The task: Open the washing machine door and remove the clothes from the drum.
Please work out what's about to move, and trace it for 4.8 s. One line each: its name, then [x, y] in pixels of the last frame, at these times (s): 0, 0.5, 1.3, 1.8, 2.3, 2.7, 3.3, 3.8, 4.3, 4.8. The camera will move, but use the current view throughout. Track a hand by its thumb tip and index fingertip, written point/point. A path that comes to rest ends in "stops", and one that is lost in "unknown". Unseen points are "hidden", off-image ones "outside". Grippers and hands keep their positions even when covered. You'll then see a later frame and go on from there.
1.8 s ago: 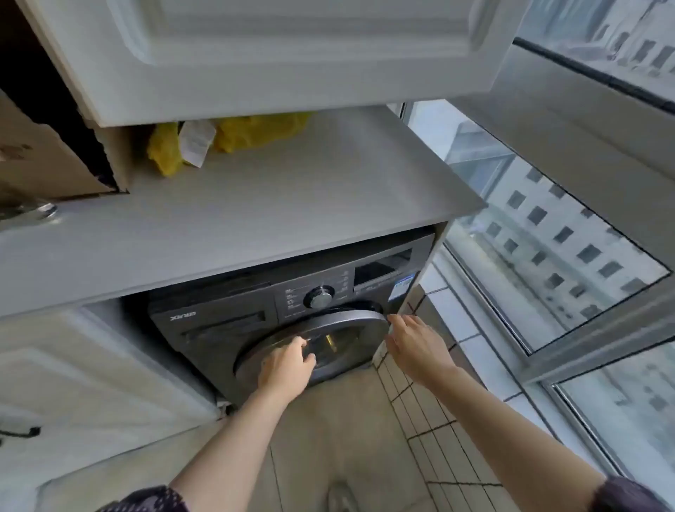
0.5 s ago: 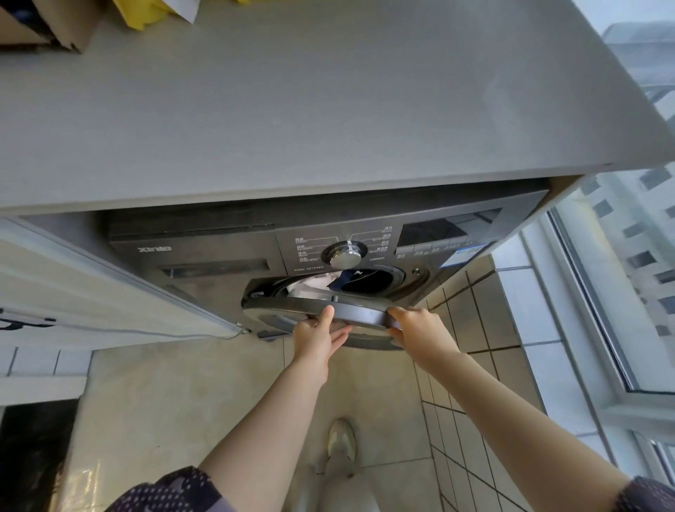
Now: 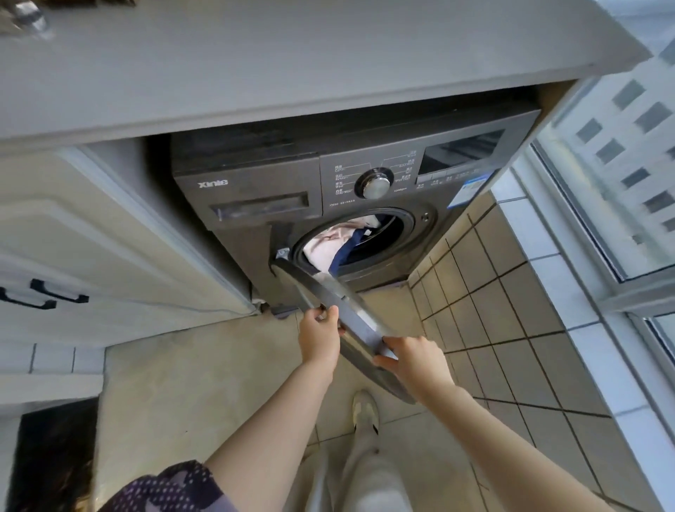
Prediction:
round washing machine door: [343, 327] [312, 351] [260, 358] [233, 360] stops
pink sheet with navy trim: [335, 243] [335, 243] [335, 243] [335, 243] [335, 243] [334, 236] [334, 239] [345, 263] [348, 283] [349, 290]
left hand: [334, 306]/[334, 315] [297, 359]/[278, 331] [211, 365]/[215, 343] [287, 308]/[288, 287] [333, 283]/[322, 269] [333, 263]/[312, 250] [338, 249]/[319, 252] [336, 294]/[329, 264] [341, 318]/[338, 279] [355, 307]/[363, 312]
right hand: [372, 355]/[381, 347] [293, 412]/[303, 382] [274, 410]/[285, 387] [377, 325]/[376, 313] [367, 261]/[371, 245] [348, 246]/[356, 222] [348, 266]/[342, 261] [369, 276]/[366, 278] [370, 258]/[351, 269] [348, 303]/[351, 289]

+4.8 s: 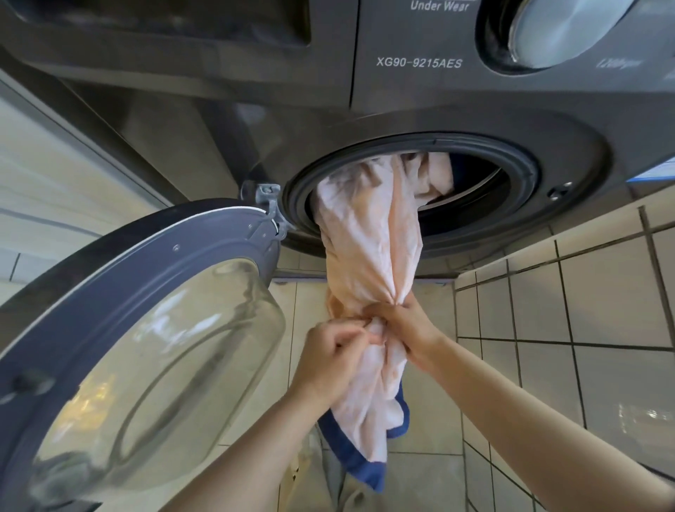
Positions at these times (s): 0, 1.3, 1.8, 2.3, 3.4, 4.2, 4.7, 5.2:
pink sheet with navy trim: [371, 290] [342, 305] [344, 328] [364, 320] [330, 321] [350, 328] [362, 311] [341, 311]
left hand: [372, 333]/[385, 342] [347, 345]/[333, 314] [337, 403]/[319, 368] [333, 417]/[354, 356] [360, 369]/[379, 327] [336, 422]/[323, 379] [347, 420]/[369, 348] [329, 442]/[332, 368]
right hand: [363, 311]/[375, 284] [404, 333]/[381, 275] [369, 302]/[314, 291] [418, 299]/[377, 293] [377, 382]/[354, 305] [388, 295]/[340, 283] [396, 252]/[406, 246] [388, 334]/[358, 298]

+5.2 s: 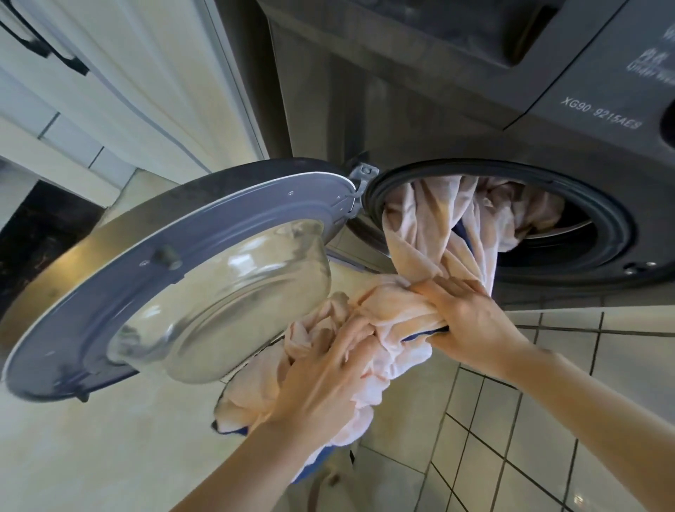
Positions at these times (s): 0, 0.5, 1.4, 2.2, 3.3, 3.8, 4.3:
pink sheet with navy trim: [395, 301] [384, 295] [377, 310] [396, 324] [381, 311] [374, 311] [362, 326]
left hand: [344, 408]/[368, 347] [341, 377]/[393, 319] [339, 387]/[353, 355] [297, 409]/[342, 336] [323, 407]/[367, 315] [333, 372]/[351, 339] [295, 411]/[313, 361]
right hand: [427, 337]/[412, 295] [386, 354]/[398, 284] [442, 312]/[403, 267] [442, 321]/[446, 312] [400, 368]/[376, 306] [356, 372]/[350, 296] [397, 346]/[358, 289]

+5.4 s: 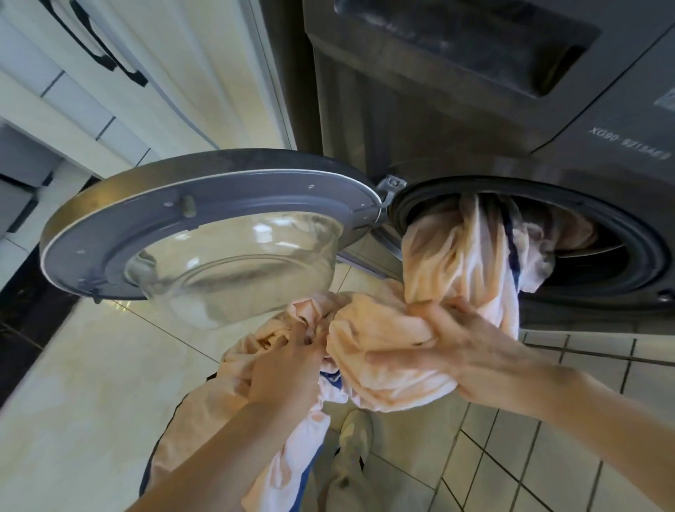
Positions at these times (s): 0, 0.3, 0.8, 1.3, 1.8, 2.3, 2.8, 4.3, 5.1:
pink sheet with navy trim: [380, 338] [369, 342] [363, 342] [359, 332] [361, 331] [357, 339] [334, 353] outside hidden
left hand: [301, 393]/[324, 347] [317, 377]/[326, 321] [345, 349]/[337, 302] [377, 337]/[347, 293] [383, 347]/[359, 306] [345, 380]/[325, 340] [298, 390]/[291, 357] outside unknown
right hand: [451, 356]/[375, 346] [415, 383]/[380, 358] [369, 373]/[361, 336] [355, 364]/[363, 314] [369, 358]/[346, 299] [424, 297]/[388, 232] [444, 286]/[412, 248] [368, 325]/[294, 210] unknown

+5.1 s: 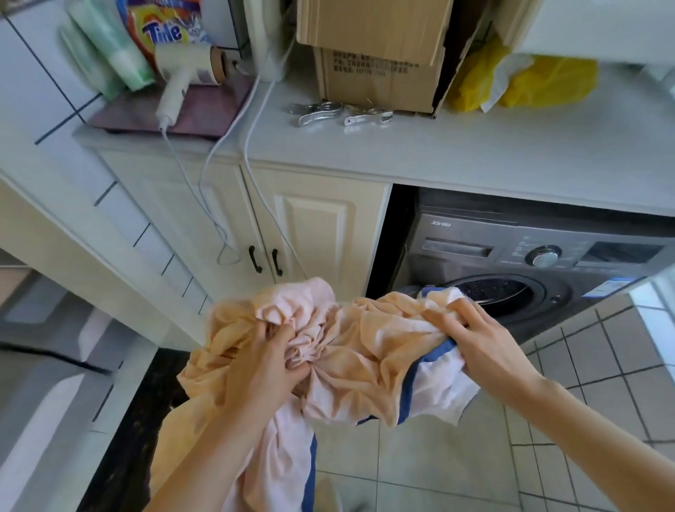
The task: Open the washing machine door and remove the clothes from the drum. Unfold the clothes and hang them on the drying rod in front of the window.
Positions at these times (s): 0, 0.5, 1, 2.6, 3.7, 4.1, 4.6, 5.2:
pink sheet with navy trim: [332, 359] [302, 382] [217, 427] hidden hidden hidden hidden hidden
left hand: [311, 365]/[296, 333] [277, 374]/[265, 324] [188, 391]/[191, 337] unknown
right hand: [448, 348]/[426, 308] [443, 365]/[420, 320] [388, 424]/[360, 358] unknown

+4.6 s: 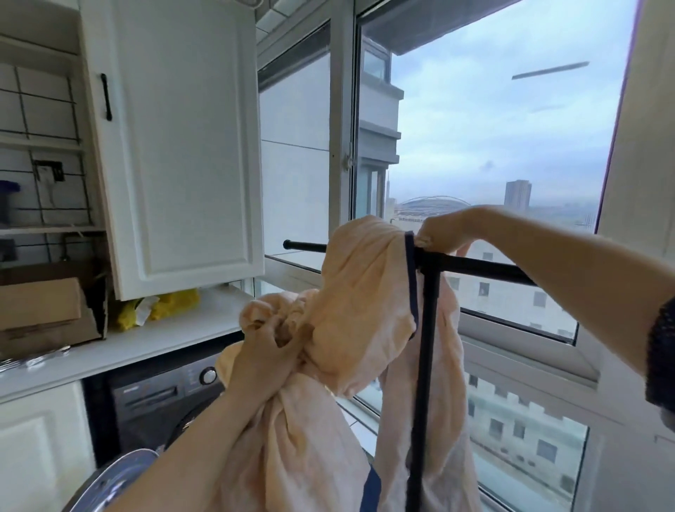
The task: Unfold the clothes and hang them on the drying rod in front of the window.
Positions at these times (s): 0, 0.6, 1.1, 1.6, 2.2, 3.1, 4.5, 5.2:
pink sheet with navy trim: [353, 343] [350, 376] [370, 372] [366, 344] [367, 344] [346, 334] [296, 309] [307, 301]
left hand: [313, 322]/[299, 327] [333, 378]/[313, 327] [373, 323]/[340, 297] [348, 221]/[353, 223] [378, 227]/[369, 227] [333, 262]/[337, 270] [340, 280]/[336, 264] [338, 228]/[344, 241]
right hand: [419, 253]/[420, 254] [385, 282]/[346, 252] [384, 267]/[344, 256] [415, 210]/[403, 208] [400, 234]/[385, 227] [366, 281]/[351, 270] [310, 258]/[320, 247] [319, 212]/[315, 213]

